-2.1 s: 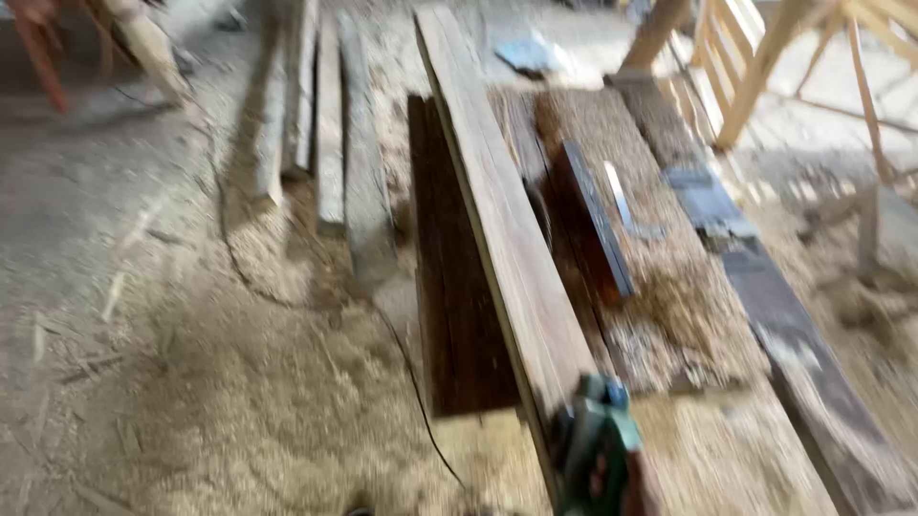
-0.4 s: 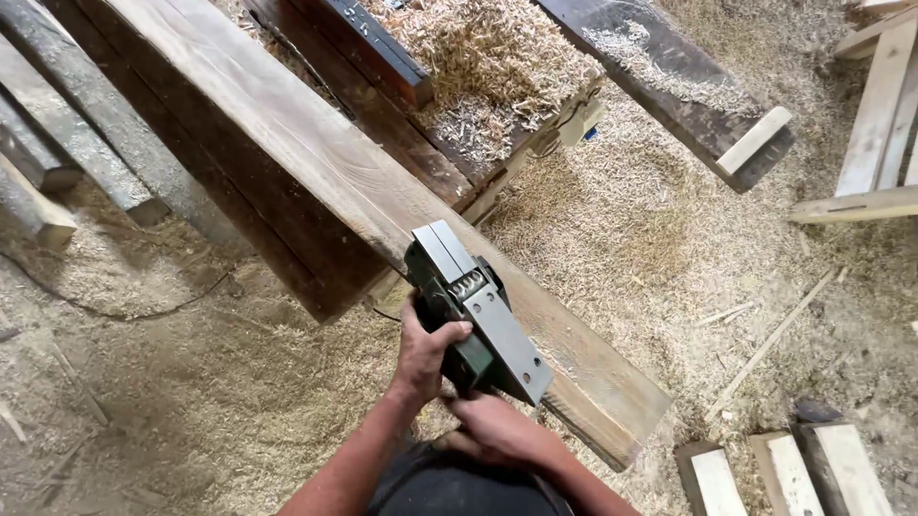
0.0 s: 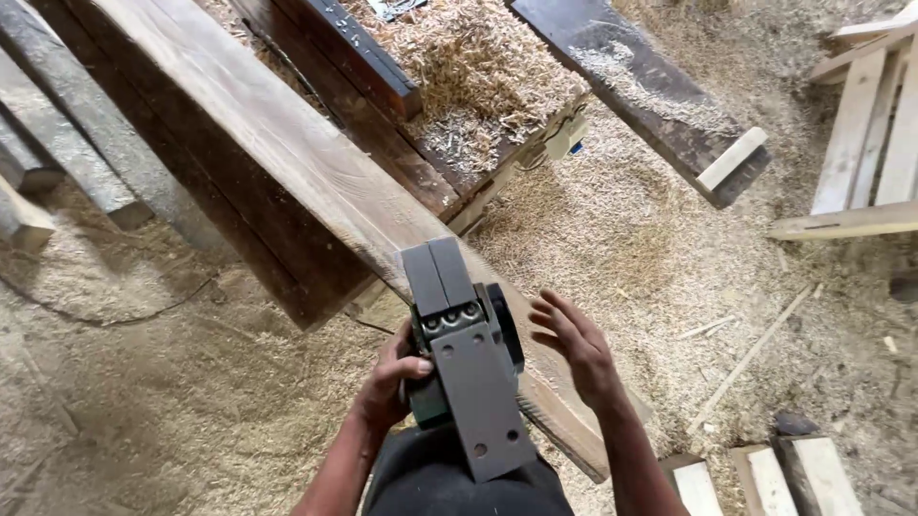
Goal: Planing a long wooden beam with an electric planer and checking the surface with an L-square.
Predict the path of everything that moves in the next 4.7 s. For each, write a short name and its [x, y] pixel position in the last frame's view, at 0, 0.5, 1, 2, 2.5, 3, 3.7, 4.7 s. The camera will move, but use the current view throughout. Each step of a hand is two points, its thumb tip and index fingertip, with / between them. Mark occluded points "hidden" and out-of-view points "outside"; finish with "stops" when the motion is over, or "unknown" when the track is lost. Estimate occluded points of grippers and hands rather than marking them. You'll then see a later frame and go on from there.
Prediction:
green electric planer: [462, 355] [487, 363] [489, 349] [480, 349] [484, 352] stops
left hand: [427, 365]/[443, 308] [446, 371]/[456, 307] stops
right hand: [558, 315]/[541, 295] [527, 297]/[523, 301] [539, 327]/[531, 298] [528, 306]/[528, 277] [529, 309]/[510, 282] [527, 298]/[512, 288] [530, 308]/[517, 293] [525, 303]/[512, 296]

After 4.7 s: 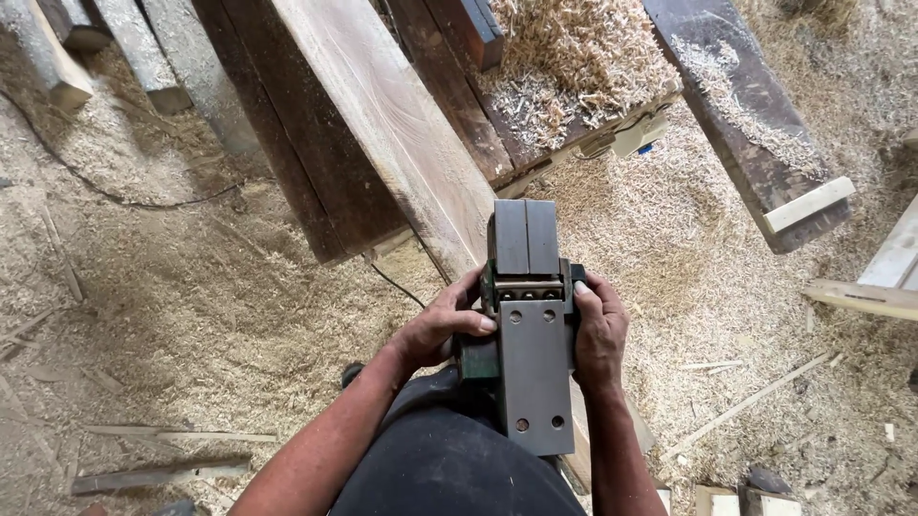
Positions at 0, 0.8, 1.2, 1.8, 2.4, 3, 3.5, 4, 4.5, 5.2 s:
green electric planer: [528, 327] [529, 323] [530, 322] [530, 321] [529, 322] [530, 320] [512, 314] [502, 302] [504, 297] [493, 287]
left hand: [487, 327]/[508, 262] [489, 322]/[507, 259] [490, 322]/[507, 258] [489, 321]/[506, 259] [489, 322]/[504, 258] [489, 320]/[506, 259] [510, 314]/[495, 249] [505, 304]/[481, 246] [515, 307]/[484, 247] [504, 306]/[471, 249]
right hand: [582, 284]/[568, 272] [583, 278]/[569, 272] [585, 282]/[571, 274] [585, 277]/[567, 279] [582, 284]/[569, 274] [584, 290]/[571, 272] [548, 287]/[539, 276] [541, 252]/[530, 258] [537, 247]/[528, 257] [513, 300]/[520, 262]

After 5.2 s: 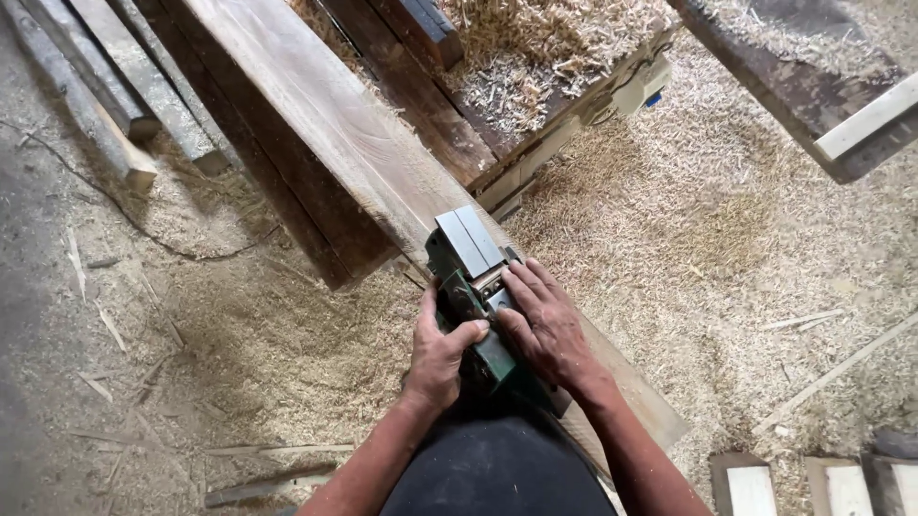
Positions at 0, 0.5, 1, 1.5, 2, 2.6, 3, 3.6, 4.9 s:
left hand: [480, 327]/[450, 271] [479, 331]/[452, 276] [480, 330]/[453, 273] [479, 333]/[452, 275] [483, 328]/[455, 274] [482, 326]/[453, 270] [477, 316]/[451, 276] [326, 393]/[336, 382] unknown
right hand: [503, 315]/[508, 273] [503, 309]/[510, 272] [502, 317]/[504, 282] [496, 314]/[504, 276] [484, 330]/[490, 290] [513, 401]/[539, 315] [521, 393]/[551, 318] [521, 385]/[550, 305] outside

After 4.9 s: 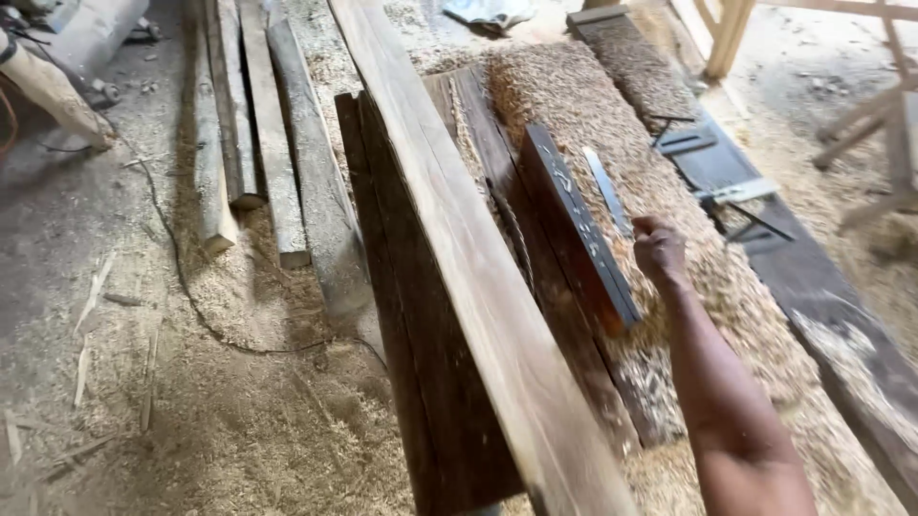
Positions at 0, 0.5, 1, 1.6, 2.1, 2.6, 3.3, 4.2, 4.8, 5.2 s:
metal L-square: [614, 205] [639, 196] outside outside outside outside outside outside outside outside
right hand: [645, 224]/[636, 219] [649, 228]/[661, 222] outside outside outside outside outside outside outside outside

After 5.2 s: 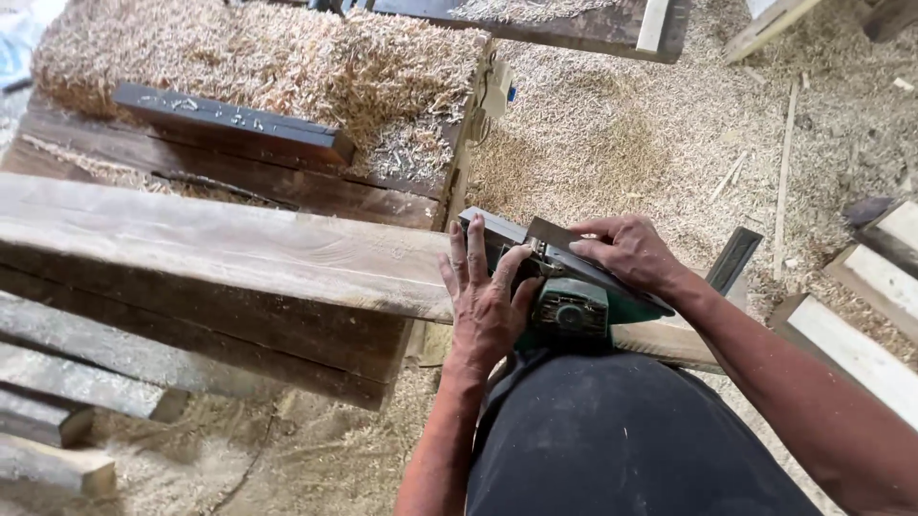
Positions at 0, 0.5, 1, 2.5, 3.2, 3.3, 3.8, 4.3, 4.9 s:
metal L-square: [631, 272] [631, 270] [632, 273] [629, 276] [631, 279] [629, 272] [630, 292] [632, 288] [632, 274]
left hand: [538, 282]/[529, 250] [538, 280]/[528, 248] [539, 281]/[511, 237] [535, 283]/[526, 253] [533, 285]/[522, 257] [533, 284]/[523, 256] [535, 282]/[527, 253] [536, 279]/[526, 250] [533, 277]/[529, 241]
right hand: [578, 248]/[569, 233] [582, 246]/[571, 232] [590, 247]/[580, 233] [581, 250]/[577, 248] [576, 252]/[578, 253] [581, 250]/[584, 248] [582, 263]/[581, 253] [580, 261]/[579, 250] [583, 248]/[584, 243]

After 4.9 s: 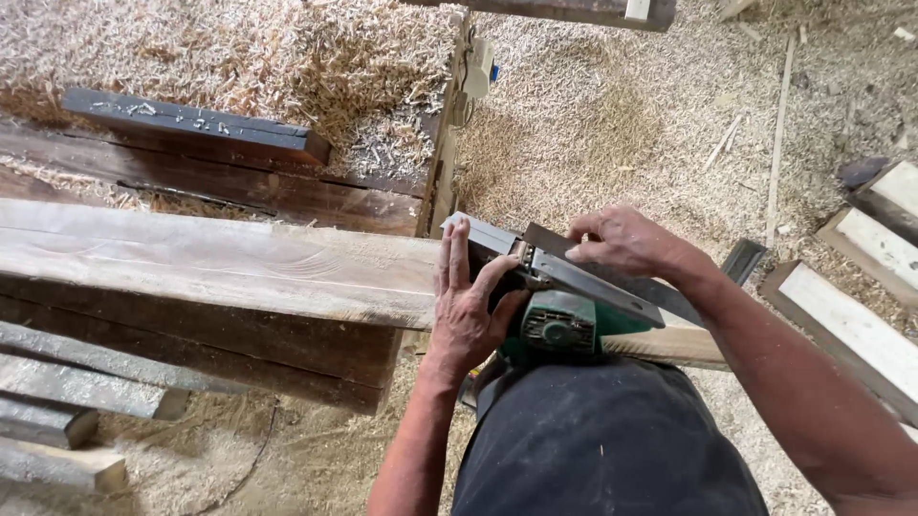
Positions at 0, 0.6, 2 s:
green electric planer: [552, 294] [558, 282] [536, 280]
metal L-square: [624, 280] [626, 267] [756, 189]
left hand: [522, 292]/[515, 257] [526, 284]/[518, 249] [503, 296]/[493, 260]
right hand: [572, 256]/[574, 249] [569, 246]/[566, 241] [801, 132]/[745, 166]

